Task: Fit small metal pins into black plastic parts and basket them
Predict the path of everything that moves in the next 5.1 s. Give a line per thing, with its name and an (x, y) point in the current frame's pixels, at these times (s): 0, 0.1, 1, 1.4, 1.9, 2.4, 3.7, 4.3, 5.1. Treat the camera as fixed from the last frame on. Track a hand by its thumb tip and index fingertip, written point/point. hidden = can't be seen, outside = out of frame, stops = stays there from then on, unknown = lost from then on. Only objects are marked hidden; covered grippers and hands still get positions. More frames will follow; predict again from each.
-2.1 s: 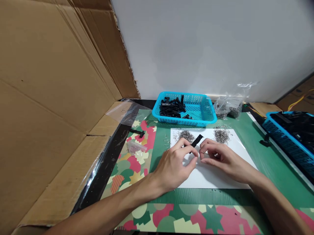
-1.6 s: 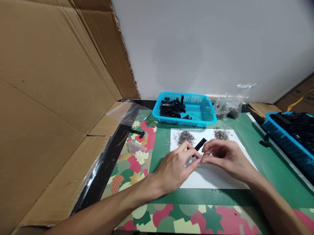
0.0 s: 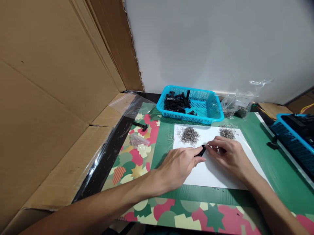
black plastic part: (200, 152) (200, 152) (203, 155) (205, 156) (205, 156) (201, 148) (291, 157) stops
thin metal rod tool: hidden hidden (222, 146) (221, 148) (226, 144) (231, 140) hidden hidden hidden
left hand: (203, 158)/(205, 155) (203, 158)/(205, 156) (206, 162)/(207, 155) (207, 163)/(209, 153) (200, 162)/(211, 154) (205, 154)/(205, 144) (196, 161)/(205, 165) (188, 152)/(192, 159) (188, 140)/(192, 141)
right hand: (207, 146)/(203, 149) (207, 146)/(203, 149) (240, 133)/(213, 141) (223, 131)/(216, 154) (216, 133)/(216, 156) (251, 128)/(217, 135) (271, 152)/(274, 148) (194, 111)/(195, 111) (213, 96)/(211, 100)

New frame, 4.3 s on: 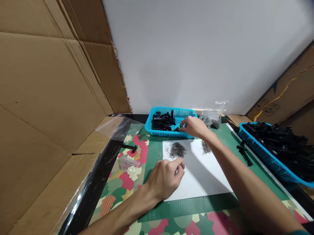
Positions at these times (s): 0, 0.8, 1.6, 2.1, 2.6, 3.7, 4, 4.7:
black plastic part: hidden (184, 123) (182, 149) (172, 146) (177, 151) (179, 155) (179, 155) (181, 147)
left hand: (179, 168)/(184, 174) (178, 156)/(182, 156) (181, 149)/(178, 144) (175, 144)/(178, 148) (180, 151)/(180, 147) (187, 156)/(187, 160) (187, 158)/(187, 162) (184, 154)/(179, 142)
right hand: (181, 129)/(182, 129) (192, 117)/(192, 120) (189, 152)/(188, 150) (194, 146)/(193, 150) (189, 153)/(188, 153) (186, 154)/(187, 157) (188, 154)/(186, 157) (192, 160)/(190, 163)

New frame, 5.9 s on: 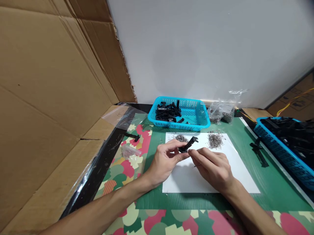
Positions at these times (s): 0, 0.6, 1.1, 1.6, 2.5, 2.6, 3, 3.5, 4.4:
black plastic part: (188, 144) (189, 143) (188, 144) (187, 143) (192, 145) (193, 145) (195, 150) (191, 152) (195, 166)
thin metal rod tool: (195, 166) (196, 166) (195, 166) (200, 164) (201, 159) (202, 160) hidden hidden hidden
left hand: (190, 154)/(190, 144) (191, 153)/(190, 143) (191, 153)/(189, 144) (192, 154)/(188, 145) (192, 154)/(193, 150) (192, 153)/(194, 152) (190, 151)/(194, 160) (190, 156)/(189, 148) (191, 168)/(190, 169)
right hand: (195, 155)/(190, 153) (194, 155)/(188, 154) (196, 154)/(187, 155) (193, 152)/(189, 154) (192, 155)/(192, 151) (192, 155)/(192, 151) (197, 152)/(194, 155) (196, 152)/(195, 155) (198, 140)/(201, 165)

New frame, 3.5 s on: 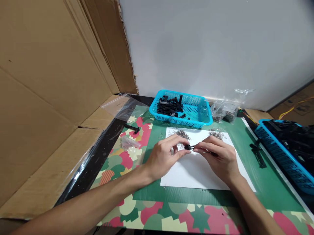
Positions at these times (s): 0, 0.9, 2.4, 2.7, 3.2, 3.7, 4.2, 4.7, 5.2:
black plastic part: (191, 148) (194, 162) (193, 151) (191, 150) (191, 150) (191, 153) (191, 154) (192, 155) (193, 147)
left hand: (190, 151)/(189, 144) (190, 163)/(188, 164) (188, 153)/(190, 149) (188, 152)/(190, 146) (190, 154)/(193, 148) (191, 156)/(193, 151) (192, 158)/(194, 152) (192, 159)/(194, 153) (194, 155)/(196, 154)
right hand: (197, 148)/(195, 151) (200, 136)/(200, 161) (236, 123)/(222, 128) (208, 140)/(209, 142) (208, 143)/(207, 145) (207, 145)/(206, 147) (209, 145)/(207, 146) (211, 148)/(212, 151) (202, 154)/(203, 156)

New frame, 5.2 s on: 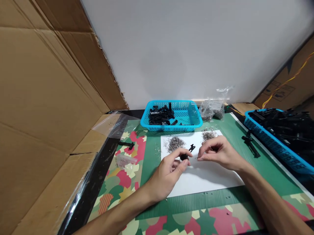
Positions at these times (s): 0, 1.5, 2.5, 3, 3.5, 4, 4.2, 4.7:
black plastic part: (187, 153) (187, 158) (191, 159) stops
right hand: (197, 158)/(199, 160) (194, 153)/(199, 158) (195, 155)/(202, 161) (194, 155)/(199, 161) (209, 132)/(194, 141) (199, 129)/(199, 151) (198, 130)/(199, 151) (196, 132)/(198, 153)

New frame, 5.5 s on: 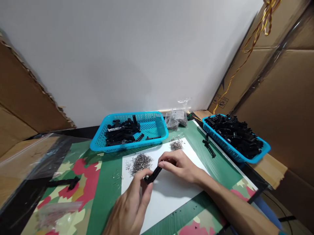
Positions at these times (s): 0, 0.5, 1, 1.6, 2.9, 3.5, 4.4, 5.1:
black plastic part: (154, 174) (221, 146) (221, 158) (221, 167) stops
black plastic part: hidden hidden hidden hidden (130, 200) (134, 181) (136, 185) (139, 192)
left hand: (149, 184)/(150, 170) (151, 192)/(160, 186) (141, 196)/(155, 192) (129, 149)/(129, 147) (131, 175)/(139, 180) (141, 179)/(148, 172) (145, 184)/(146, 177) (152, 190)/(152, 196)
right hand: (159, 163)/(160, 169) (214, 141)/(215, 144) (210, 155)/(217, 153) (183, 168)/(186, 175) (160, 180)/(159, 183) (156, 174)/(160, 180) (152, 179)/(156, 180) (148, 187)/(152, 185)

